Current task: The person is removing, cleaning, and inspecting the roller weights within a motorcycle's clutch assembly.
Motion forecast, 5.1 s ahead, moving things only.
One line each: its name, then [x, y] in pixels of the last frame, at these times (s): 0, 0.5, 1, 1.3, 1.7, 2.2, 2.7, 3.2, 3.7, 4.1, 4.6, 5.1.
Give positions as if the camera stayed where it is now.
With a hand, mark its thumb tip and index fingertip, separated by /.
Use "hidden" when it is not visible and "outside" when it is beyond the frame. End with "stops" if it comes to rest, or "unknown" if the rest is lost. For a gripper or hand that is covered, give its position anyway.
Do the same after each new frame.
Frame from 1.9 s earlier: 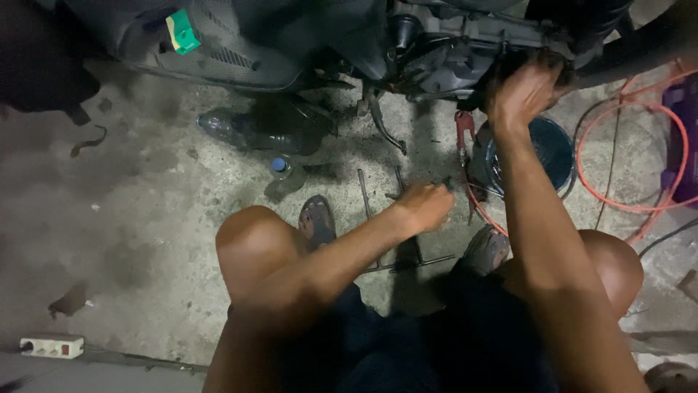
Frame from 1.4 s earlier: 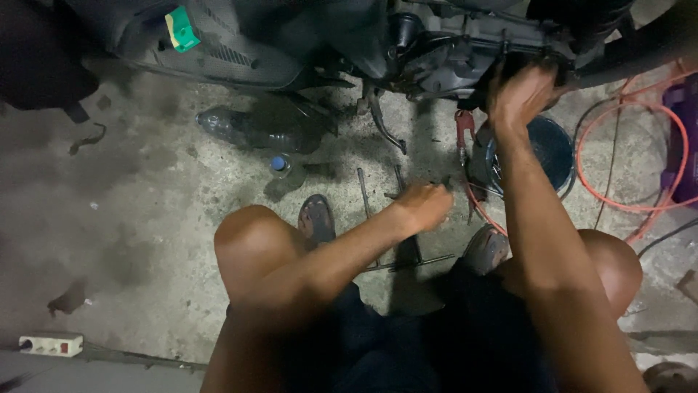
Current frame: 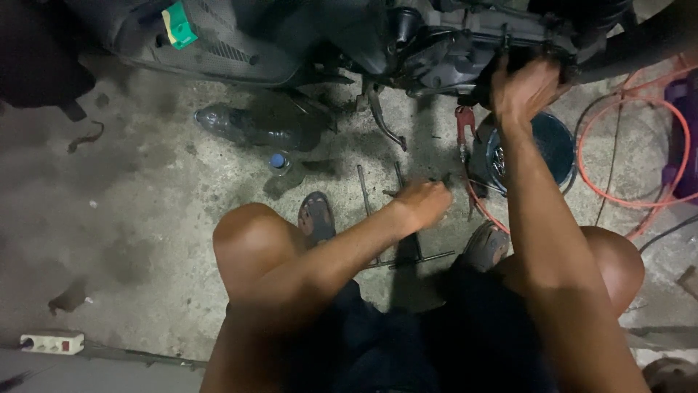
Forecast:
right hand: [506, 57]/[532, 59] [511, 72]/[528, 69] [507, 60]/[526, 70] [507, 59]/[528, 69] [508, 59]/[525, 65] [507, 60]/[534, 66] [510, 73]/[518, 79] [506, 59]/[530, 67] [528, 62]/[536, 69] [536, 70]/[542, 64] [509, 65]/[526, 65] [506, 61]/[533, 65]

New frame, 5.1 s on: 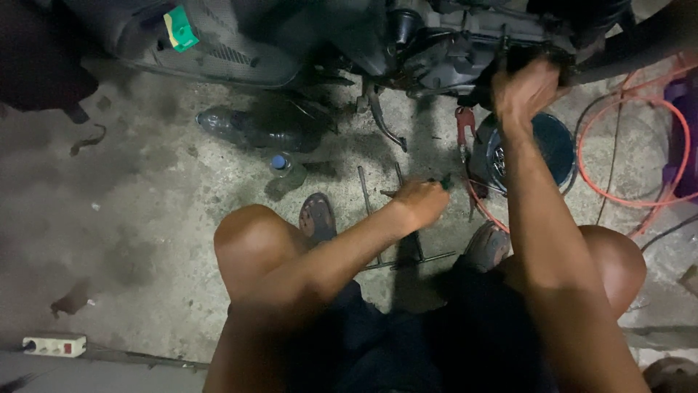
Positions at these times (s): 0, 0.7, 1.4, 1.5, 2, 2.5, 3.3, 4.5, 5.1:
right hand: [505, 61]/[532, 65] [508, 65]/[532, 63] [506, 57]/[529, 57] [508, 59]/[528, 65] [507, 68]/[524, 69] [506, 58]/[529, 65] [507, 57]/[527, 61] [509, 54]/[537, 48] [505, 59]/[533, 50]

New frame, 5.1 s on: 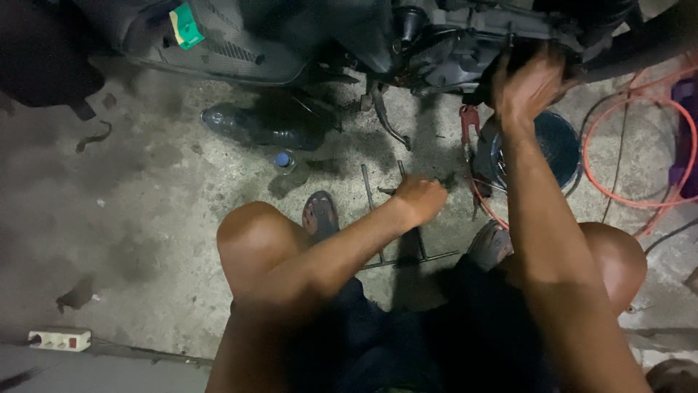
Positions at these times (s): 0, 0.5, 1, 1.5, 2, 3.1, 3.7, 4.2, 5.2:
right hand: [508, 55]/[536, 46] [514, 52]/[531, 55] [530, 52]/[536, 57] [509, 59]/[539, 51] [507, 52]/[530, 63] [503, 51]/[521, 67] [506, 55]/[517, 63] [503, 50]/[523, 66] [511, 61]/[528, 63]

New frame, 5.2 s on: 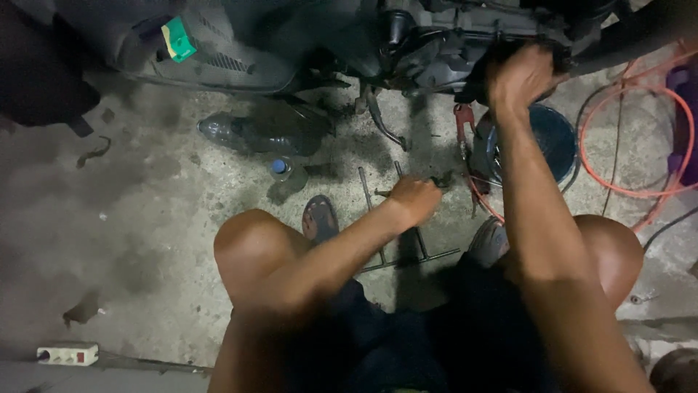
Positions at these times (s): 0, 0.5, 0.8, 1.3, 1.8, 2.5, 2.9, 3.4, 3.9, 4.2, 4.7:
left hand: [424, 205]/[420, 207] [424, 203]/[420, 205] [426, 207]/[420, 207] [424, 204]/[418, 206] [417, 174]/[412, 174] [413, 200]/[410, 200] [414, 200]/[410, 200] [419, 198]/[412, 198] [415, 195]/[412, 198] [414, 198]/[411, 198] [419, 202]/[412, 198]
right hand: [503, 58]/[520, 60] [524, 64]/[518, 66] [510, 56]/[517, 59] [492, 48]/[516, 64] [492, 56]/[505, 74] [513, 61]/[507, 67] [485, 65]/[504, 71] [491, 49]/[504, 67] [488, 53]/[508, 64] [488, 60]/[504, 70] [487, 54]/[504, 69]

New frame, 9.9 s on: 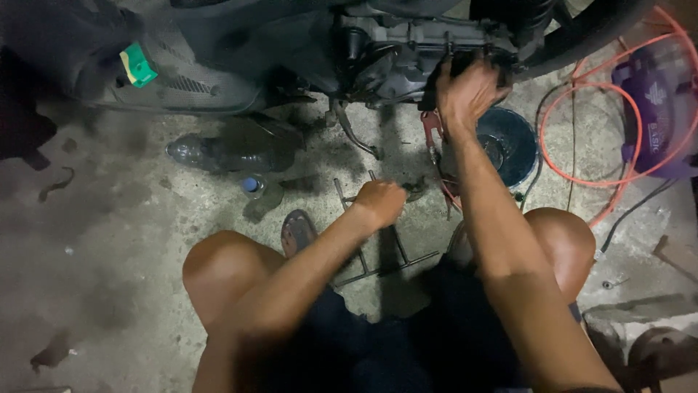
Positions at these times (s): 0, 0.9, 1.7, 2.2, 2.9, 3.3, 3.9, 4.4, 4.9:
small metal bolt: hidden hidden hidden hidden [447, 121] [444, 144] [442, 131] [439, 127] [438, 134]
left hand: [390, 205]/[387, 208] [393, 204]/[388, 208] [391, 205]/[387, 207] [399, 187]/[392, 186] [432, 112]/[433, 106] [443, 150]/[439, 136] [450, 147]/[441, 121] [439, 136]/[442, 119] [438, 139]/[445, 121]
right hand: [449, 61]/[469, 67] [450, 61]/[471, 61] [449, 62]/[471, 58] [456, 72]/[478, 82] [463, 141]/[463, 124] [448, 158]/[452, 139] [451, 131]/[452, 126] stops

